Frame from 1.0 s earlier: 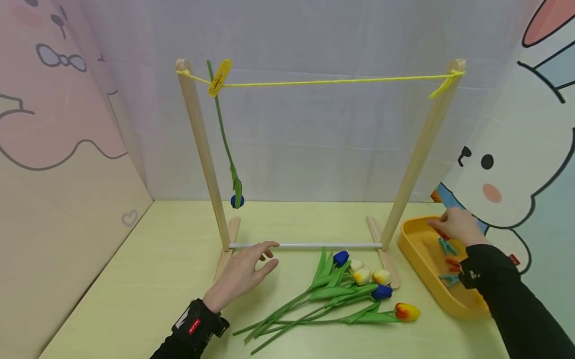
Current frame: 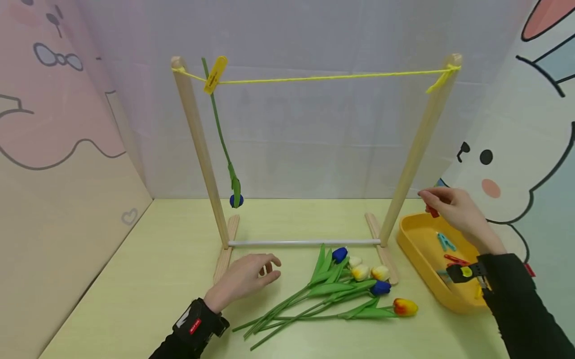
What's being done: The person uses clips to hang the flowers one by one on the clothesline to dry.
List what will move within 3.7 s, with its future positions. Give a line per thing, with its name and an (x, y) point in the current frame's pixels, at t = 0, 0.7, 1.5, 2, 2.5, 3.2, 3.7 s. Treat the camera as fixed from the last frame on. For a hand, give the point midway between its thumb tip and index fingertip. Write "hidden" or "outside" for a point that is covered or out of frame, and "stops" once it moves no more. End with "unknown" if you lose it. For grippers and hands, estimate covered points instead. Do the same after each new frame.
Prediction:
blue tulip: (304, 289) (303, 290) (297, 285) (294, 285) (297, 275) (284, 250) hidden
red clothespin: (432, 210) (387, 235) (383, 239) (383, 237) (385, 227) (385, 224) hidden
left hand: (279, 270) (289, 303) (286, 296) (287, 291) (289, 282) (275, 253) unknown
right hand: (419, 196) (376, 221) (374, 224) (375, 224) (381, 219) (380, 217) unknown

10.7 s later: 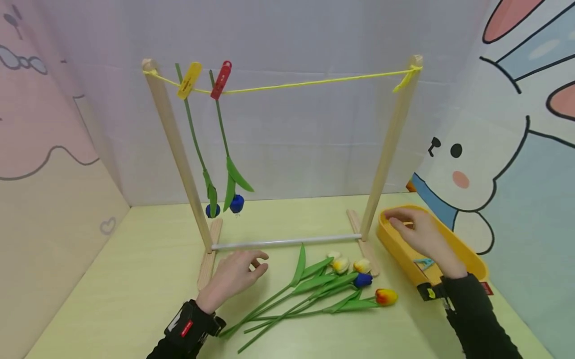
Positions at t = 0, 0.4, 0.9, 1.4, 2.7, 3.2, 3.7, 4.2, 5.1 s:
blue tulip: (304, 302) (304, 302) (304, 302) (304, 302) (304, 302) (305, 302) (306, 296) (307, 290) (290, 254)
light blue clothespin: (424, 263) (424, 263) (423, 263) (413, 224) (351, 218) (354, 217) (367, 210) (372, 210) (377, 209)
left hand: (267, 263) (268, 265) (267, 267) (265, 270) (294, 311) (292, 309) (296, 309) (293, 303) (285, 271)
right hand: (385, 218) (410, 244) (423, 267) (409, 230) (352, 216) (356, 214) (369, 208) (376, 206) (382, 204)

